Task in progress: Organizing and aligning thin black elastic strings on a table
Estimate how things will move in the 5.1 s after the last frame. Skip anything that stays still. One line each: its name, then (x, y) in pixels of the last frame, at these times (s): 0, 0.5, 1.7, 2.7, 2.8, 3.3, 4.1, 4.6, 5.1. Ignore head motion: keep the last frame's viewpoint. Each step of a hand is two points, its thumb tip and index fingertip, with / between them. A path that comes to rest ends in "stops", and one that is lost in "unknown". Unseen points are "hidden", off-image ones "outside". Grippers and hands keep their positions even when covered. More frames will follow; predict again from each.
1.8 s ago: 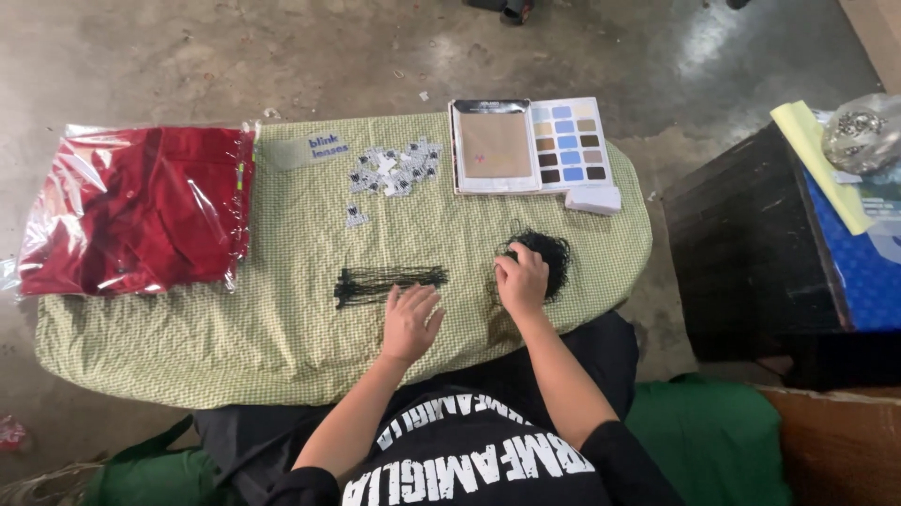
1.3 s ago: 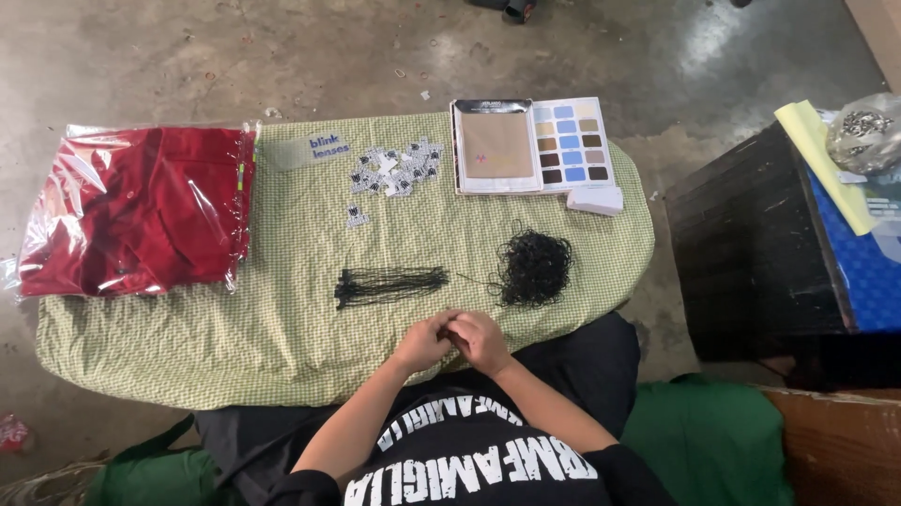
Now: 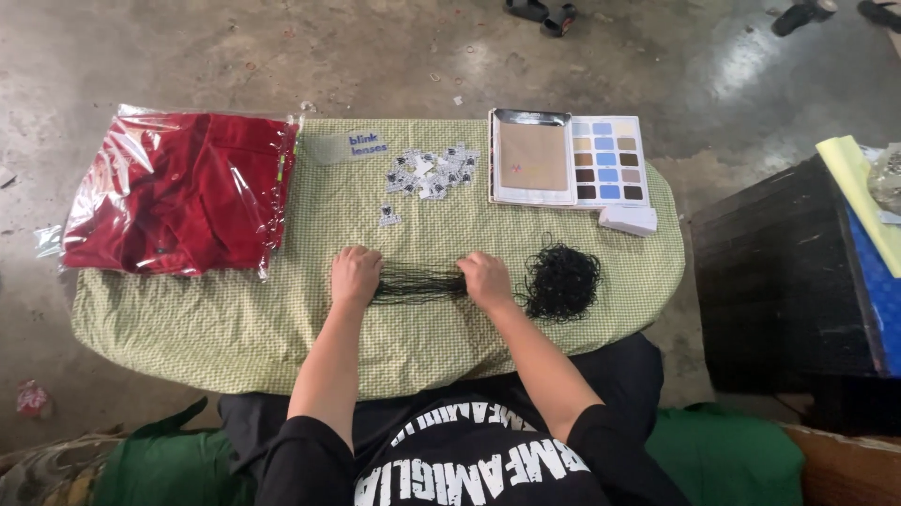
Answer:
thin black elastic string: hidden hidden hidden hidden hidden (570, 276) (554, 288) (545, 291) (513, 298)
left hand: (380, 263)/(378, 260) (396, 288)/(379, 262) (411, 297)/(382, 265) (396, 302)/(360, 267) (399, 305)/(365, 272) (457, 323)/(453, 302) (551, 302)/(553, 294) (535, 296)/(536, 292) (496, 281)/(499, 282)
right hand: (466, 264)/(459, 265) (438, 285)/(452, 259) (428, 302)/(447, 261) (495, 282)/(501, 257) (512, 293)/(518, 273) (585, 265)/(580, 267) (596, 258)/(590, 261) (580, 263)/(573, 264) (615, 269)/(621, 265)

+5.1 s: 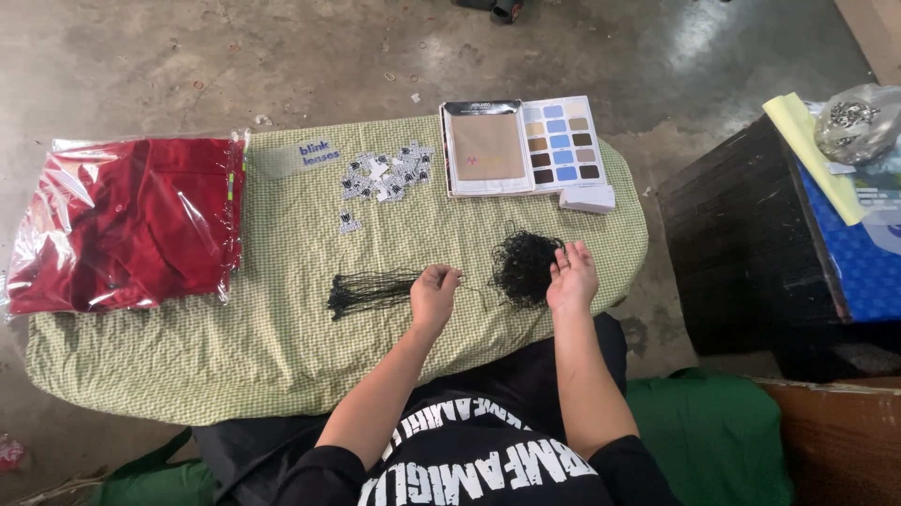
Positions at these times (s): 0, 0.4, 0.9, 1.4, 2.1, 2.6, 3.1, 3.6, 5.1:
thin black elastic string: (473, 290) (473, 289) (430, 284) (370, 275) (371, 265) (374, 266) hidden hidden hidden
left hand: (454, 275)/(458, 275) (458, 278)/(458, 278) (418, 274)/(419, 274) (323, 285)/(326, 287) (321, 272)/(323, 273) (345, 288)/(323, 265) (351, 295)/(320, 268) (356, 297)/(330, 272) (361, 303)/(331, 271)
right hand: (575, 248)/(581, 244) (544, 247)/(568, 240) (435, 289)/(432, 287) (417, 272)/(411, 270) (416, 257)/(412, 258) (430, 256)/(418, 249) (422, 269)/(414, 267) (424, 271)/(416, 266) (470, 255)/(472, 239)

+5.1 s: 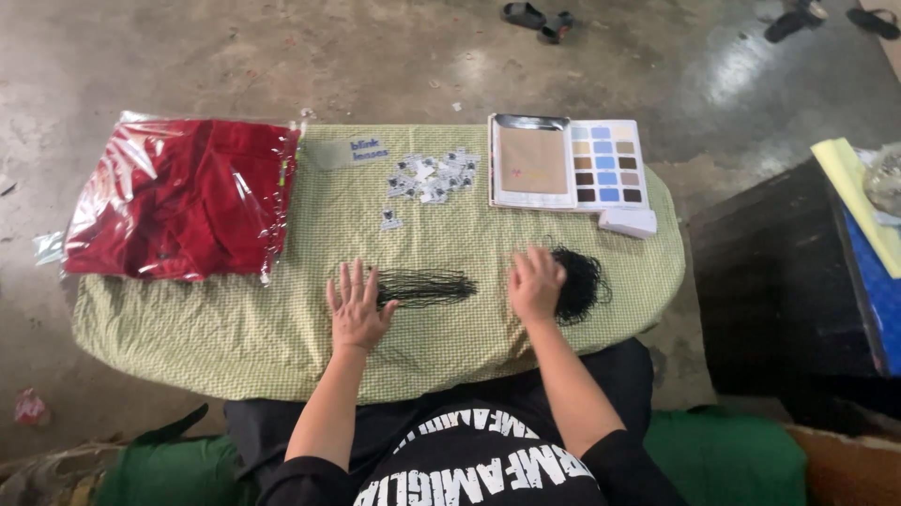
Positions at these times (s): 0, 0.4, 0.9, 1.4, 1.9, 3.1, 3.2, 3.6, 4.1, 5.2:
left hand: (400, 303)/(375, 268) (399, 301)/(371, 267) (440, 305)/(424, 273) (477, 314)/(475, 300) (485, 318)/(484, 307) (482, 316)/(483, 308) (483, 316)/(483, 309) (481, 317)/(482, 310) (506, 304)/(508, 298) (542, 264)/(549, 270)
right hand: (511, 268)/(515, 252) (545, 268)/(561, 258) (565, 260)/(563, 260) (599, 251)/(597, 246) (573, 281)/(578, 275) (586, 267)/(581, 257) (590, 264)/(586, 249) (593, 264)/(584, 254) (593, 267)/(593, 260) (581, 269)/(578, 269)

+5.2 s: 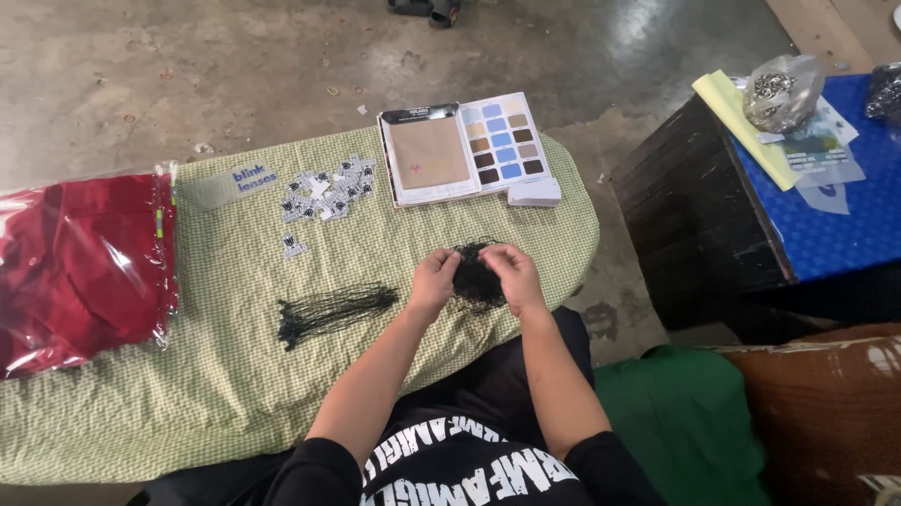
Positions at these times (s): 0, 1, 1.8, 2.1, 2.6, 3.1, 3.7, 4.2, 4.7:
thin black elastic string: (470, 253) (500, 253) (467, 250) (473, 262) (488, 258) (493, 263) (482, 261) (440, 276) (377, 310)
left hand: (451, 255)/(460, 260) (492, 271)/(484, 256) (459, 247)/(461, 236) (447, 236)/(438, 212) (478, 270)/(478, 271) (491, 282)/(492, 272) (464, 288)/(468, 277) (442, 288)/(437, 276) (354, 348)/(358, 339)
right hand: (485, 253)/(483, 253) (511, 244)/(504, 248) (471, 268)/(469, 246) (484, 259)/(478, 257) (517, 237)/(509, 237) (512, 238)/(505, 235) (518, 233)/(512, 232) (451, 252)/(446, 251) (403, 260)/(400, 261)

